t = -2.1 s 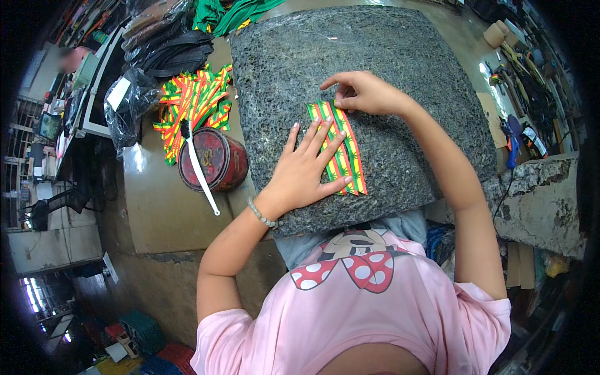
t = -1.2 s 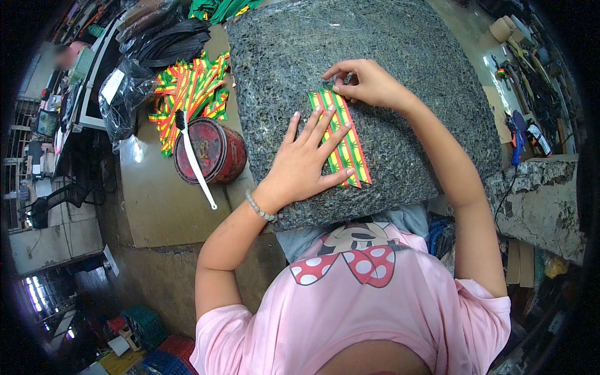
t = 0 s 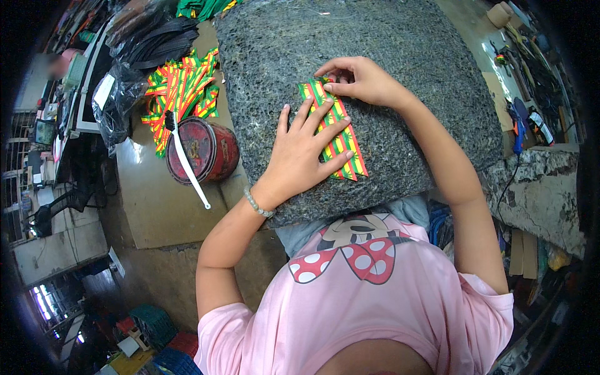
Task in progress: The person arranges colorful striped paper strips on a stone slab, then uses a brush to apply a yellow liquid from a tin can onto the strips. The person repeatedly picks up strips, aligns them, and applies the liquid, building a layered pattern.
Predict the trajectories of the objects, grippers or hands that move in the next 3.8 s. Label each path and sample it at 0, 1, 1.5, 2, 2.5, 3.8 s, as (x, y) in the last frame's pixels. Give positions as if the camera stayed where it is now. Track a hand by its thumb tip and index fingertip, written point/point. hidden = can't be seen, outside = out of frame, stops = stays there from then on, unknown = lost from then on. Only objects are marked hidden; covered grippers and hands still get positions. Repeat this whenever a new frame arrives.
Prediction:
left hand: (347, 159)/(344, 119) (350, 159)/(334, 105) (354, 158)/(332, 106) (366, 152)/(357, 104) (371, 153)/(354, 108) (370, 154)/(356, 115)
right hand: (325, 90)/(315, 77) (326, 85)/(319, 74) (326, 84)/(320, 76) (340, 87)/(328, 75) (193, 82)/(182, 81) (201, 82)/(207, 70)

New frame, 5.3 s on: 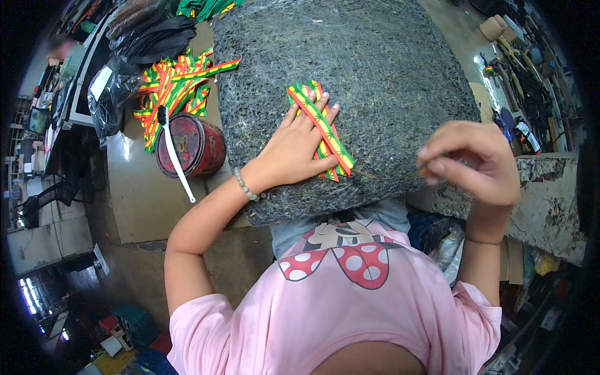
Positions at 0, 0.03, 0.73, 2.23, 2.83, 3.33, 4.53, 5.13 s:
red, yellow and green striped strip: (412, 171) (389, 165) (426, 237) (343, 128) stops
red, yellow and green striped strip: (323, 126) (323, 125) (268, 27) (277, 33) (276, 32) (305, 44) (353, 124) (354, 126)
left hand: (336, 157)/(333, 104) (336, 158)/(334, 104) (294, 22)/(283, 42) (350, 157)/(347, 113) (351, 157)/(348, 113) (347, 154)/(346, 110) (355, 155)/(357, 111) (362, 155)/(359, 114)
right hand: (435, 169)/(422, 157) (431, 158)/(419, 146) (459, 246)/(452, 244) (328, 87)/(332, 84) (294, 53)/(297, 45) (338, 54)/(342, 51) (377, 185)/(369, 163) (241, 70)/(238, 61)

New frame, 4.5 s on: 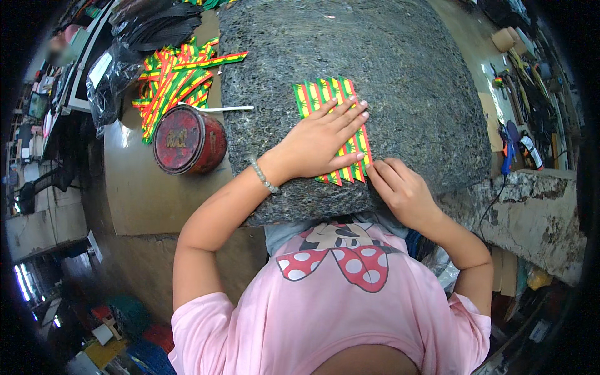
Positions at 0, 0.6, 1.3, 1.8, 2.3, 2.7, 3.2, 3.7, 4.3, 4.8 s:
red, yellow and green striped strip: (211, 62) (213, 62) (250, 40) (371, 104) (371, 120) (374, 126) stops
red, yellow and green striped strip: hidden hidden hidden hidden hidden hidden hidden (206, 74) (385, 66) (378, 93)
red, yellow and green striped strip: hidden hidden hidden hidden hidden hidden hidden (207, 71) (386, 62) (379, 82)
right hand: (380, 190)/(373, 167) (246, 62)/(244, 53) (280, 36)/(282, 37) (386, 137)/(385, 126) (380, 157)/(382, 144) (381, 167)/(384, 151) (240, 72)/(236, 63) (234, 57)/(234, 46) (423, 98)/(420, 87) (411, 133)/(411, 118)

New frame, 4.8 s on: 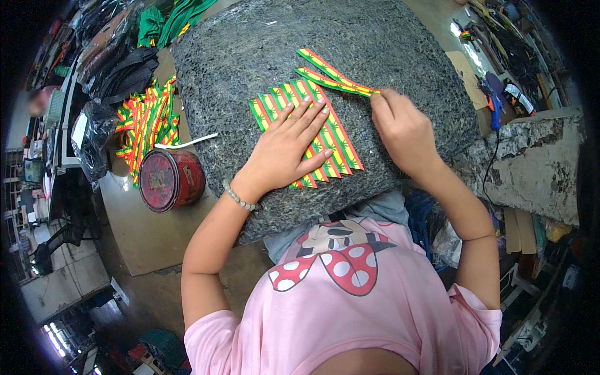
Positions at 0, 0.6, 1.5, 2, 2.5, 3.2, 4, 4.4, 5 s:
red, yellow and green striped strip: (336, 84) (340, 101) (344, 116) stops
red, yellow and green striped strip: (333, 73) (341, 80) (341, 80) (334, 75) (340, 76) (343, 88) (352, 110) (357, 113) (358, 112)
left hand: (326, 154)/(326, 110) (339, 143)/(342, 102) (337, 146)/(345, 111) (339, 146)/(346, 110) (340, 148)/(345, 110) (340, 149)/(347, 110) (339, 149)/(349, 112) (347, 151)/(352, 111) (354, 150)/(358, 114)
right hand: (379, 115)/(375, 100) (370, 147)/(363, 127) (374, 170)/(365, 149) (367, 107)/(364, 93) (365, 106)/(368, 97) (363, 119)/(360, 110) (370, 148)/(368, 136) (366, 123)/(367, 107) (167, 125)/(172, 114)

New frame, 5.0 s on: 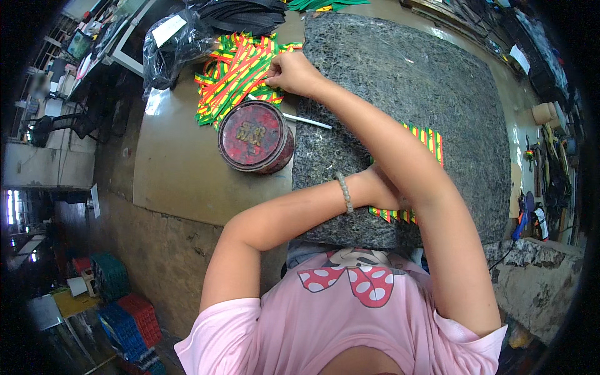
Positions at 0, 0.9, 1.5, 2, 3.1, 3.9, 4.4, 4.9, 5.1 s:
red, yellow and green striped strip: hidden (439, 95) (457, 130) (448, 165) (448, 180) stops
red, yellow and green striped strip: hidden (442, 89) (451, 100) (451, 100) (451, 100) (439, 80) (283, 25) (455, 154) (453, 172)
red, yellow and green striped strip: hidden (441, 90) (450, 101) (450, 101) (450, 101) (434, 88) (441, 97) stops
left hand: (419, 204)/(434, 177) (413, 200)/(433, 173) (411, 198)/(431, 170) (421, 211)/(443, 184) (421, 214)/(444, 190) (424, 214)/(447, 190) (422, 215)/(443, 190) stops
right hand: (262, 82)/(272, 76) (464, 106)/(465, 112) (469, 150)/(467, 143) (446, 200)/(444, 190) (439, 217)/(440, 201) (442, 93)/(445, 89) (312, 35)/(312, 34) (456, 176)/(458, 169) (448, 192)/(447, 184)

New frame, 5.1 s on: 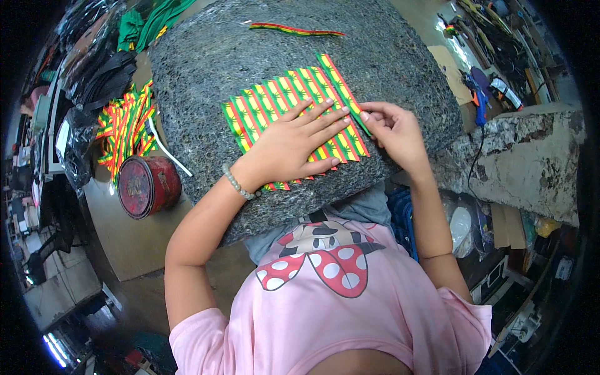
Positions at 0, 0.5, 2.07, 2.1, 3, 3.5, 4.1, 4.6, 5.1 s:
white brush with black bristles: (163, 147) (163, 147) (163, 147) (163, 147) (167, 148) (151, 92) (155, 162) (153, 160) (156, 165)
left hand: (334, 162)/(349, 119) (335, 163)/(348, 121) (336, 164)/(353, 122) (336, 164)/(353, 122) (353, 164)/(359, 121) (134, 166)/(131, 148) (158, 173)/(138, 150) (159, 189)/(134, 145) (162, 184)/(140, 152)
right hand: (361, 118)/(359, 110) (359, 129)/(360, 119) (369, 111)/(370, 97) (371, 99)/(373, 84) (177, 139)/(183, 124) (162, 75)/(166, 87) (160, 158)/(167, 156) (154, 158)/(164, 154) (154, 160)/(166, 154)

